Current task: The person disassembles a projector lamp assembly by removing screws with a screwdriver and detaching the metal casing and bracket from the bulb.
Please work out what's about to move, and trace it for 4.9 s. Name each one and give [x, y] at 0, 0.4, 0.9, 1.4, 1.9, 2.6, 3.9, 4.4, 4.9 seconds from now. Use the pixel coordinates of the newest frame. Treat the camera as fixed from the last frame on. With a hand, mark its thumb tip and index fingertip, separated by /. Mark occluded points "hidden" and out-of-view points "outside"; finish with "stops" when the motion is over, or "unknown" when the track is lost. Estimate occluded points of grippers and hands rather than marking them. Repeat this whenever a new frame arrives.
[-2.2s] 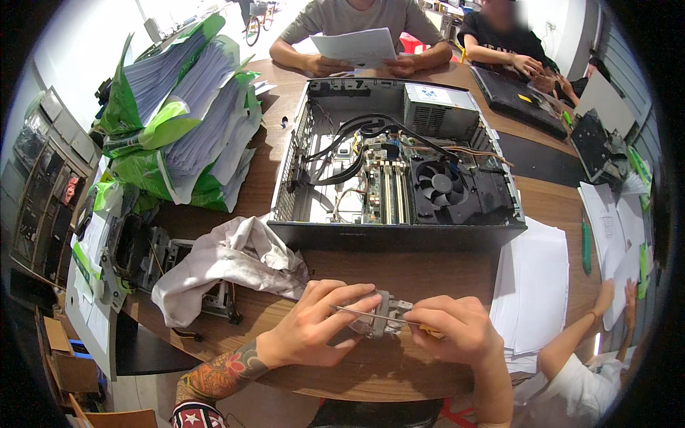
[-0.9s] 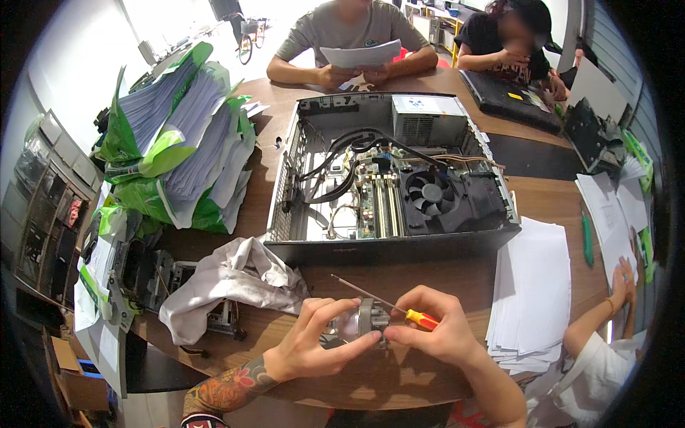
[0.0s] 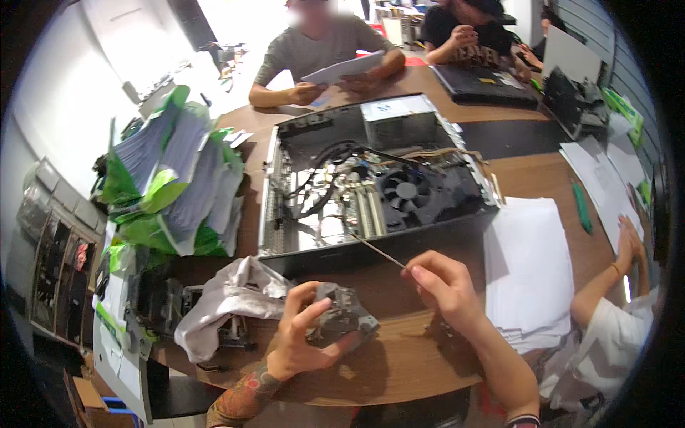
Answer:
grey projector lamp assembly: [340, 316] [340, 322] [379, 329] [377, 331] [379, 332] [374, 332] stops
yellow and red screwdriver: [405, 267] [456, 270] [514, 360] [514, 365] [499, 352] [461, 249] [465, 271] [464, 279] [459, 283]
left hand: [351, 337]/[327, 300] [348, 340]/[360, 323] [367, 337]/[408, 349] [366, 341]/[403, 354] [367, 342]/[404, 354] [362, 340]/[402, 356] [363, 349]/[395, 362] stops
right hand: [411, 275]/[406, 277] [460, 283]/[466, 264] [508, 365]/[521, 355] [526, 371]/[529, 359] [508, 368]/[517, 352] [469, 236]/[468, 235] [461, 257]/[465, 261] [451, 273]/[463, 271] [443, 282]/[458, 273]

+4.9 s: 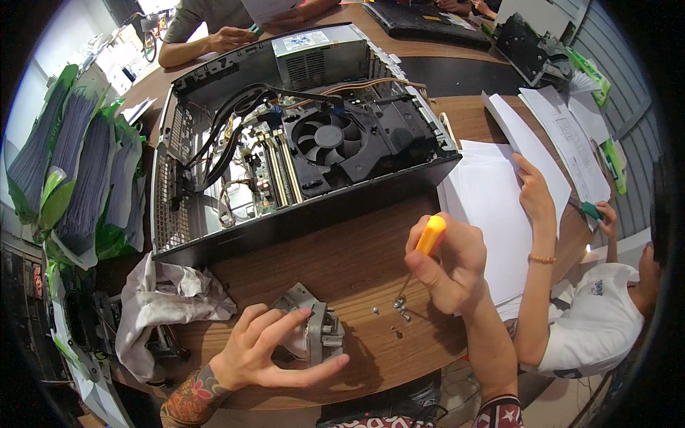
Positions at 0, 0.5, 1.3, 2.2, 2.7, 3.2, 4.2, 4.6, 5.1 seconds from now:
yellow and red screwdriver: [416, 260] [412, 262] [423, 259] [447, 278] [446, 282] [445, 283] [442, 286] stops
left hand: [310, 344]/[349, 364] [309, 343]/[350, 365] [305, 341]/[349, 362] [312, 338]/[364, 337] stops
right hand: [395, 260]/[413, 246] [393, 263]/[410, 249] [412, 251]/[423, 246] [487, 277]/[456, 243] [482, 284]/[455, 249] unknown

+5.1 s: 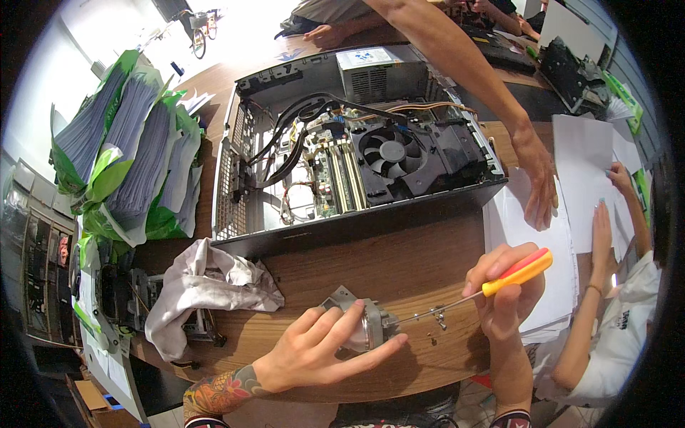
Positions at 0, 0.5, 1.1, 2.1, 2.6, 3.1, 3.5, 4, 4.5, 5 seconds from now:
grey projector lamp assembly: [363, 323] [362, 323] [359, 322] [359, 323] [350, 324] [344, 325] stops
yellow and red screwdriver: [481, 291] [483, 289] [483, 289] [488, 290] [493, 298] [469, 322] [468, 322] [469, 322] [466, 322] [463, 324]
left hand: [356, 338]/[403, 337] [354, 336]/[403, 338] [354, 338]/[402, 340] [358, 339]/[405, 339] [355, 344]/[397, 327] [354, 346]/[393, 329] stops
right hand: [512, 295]/[493, 264] [512, 290]/[493, 261] [512, 292]/[495, 262] [519, 294]/[502, 262] [520, 314]/[507, 271] [459, 358]/[478, 305] [451, 358]/[477, 305] stops

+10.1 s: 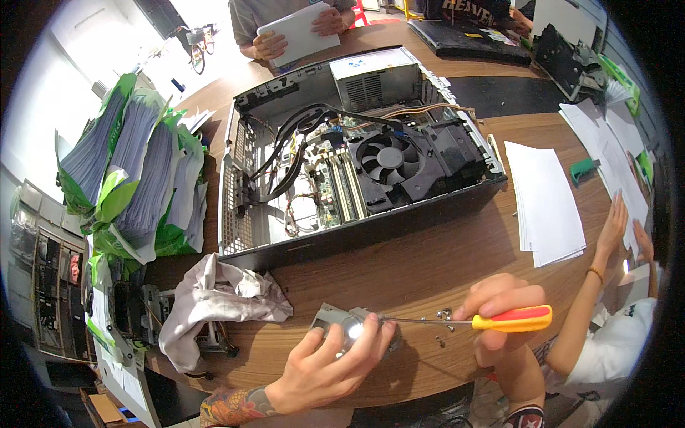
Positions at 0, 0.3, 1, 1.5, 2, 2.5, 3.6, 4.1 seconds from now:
yellow and red screwdriver: [471, 322] [493, 315] [478, 296] [476, 298] [472, 293] [481, 290] [474, 300] [473, 311]
left hand: [357, 353]/[384, 327] [358, 350]/[389, 328] [357, 350]/[392, 335] [359, 350]/[394, 337] stops
right hand: [458, 362]/[480, 309] [504, 352]/[512, 294] [500, 298]/[492, 269] [498, 299]/[490, 272] [497, 284]/[480, 275] [516, 284]/[487, 268] [507, 298]/[481, 276] [507, 327]/[483, 290]

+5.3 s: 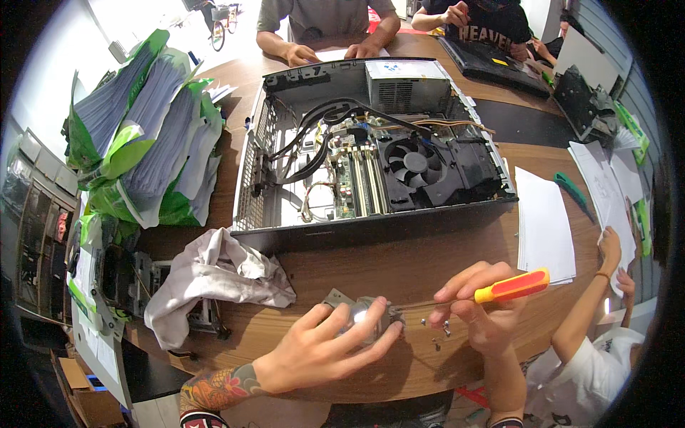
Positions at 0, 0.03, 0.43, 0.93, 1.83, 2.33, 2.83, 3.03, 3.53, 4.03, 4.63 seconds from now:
yellow and red screwdriver: [474, 296] [474, 297] [473, 309] [476, 290] [484, 302] [486, 296] [480, 297] [486, 300] [465, 284] [459, 295] [455, 290]
right hand: [456, 300]/[463, 295] [455, 302]/[460, 295] [440, 317]/[440, 308] [443, 303]/[442, 287] [440, 308]/[449, 290] [434, 310]/[444, 295] [434, 304]/[429, 294] [428, 308]/[437, 298] [418, 308]/[413, 291] [415, 311]/[416, 296] [413, 305]/[415, 294]

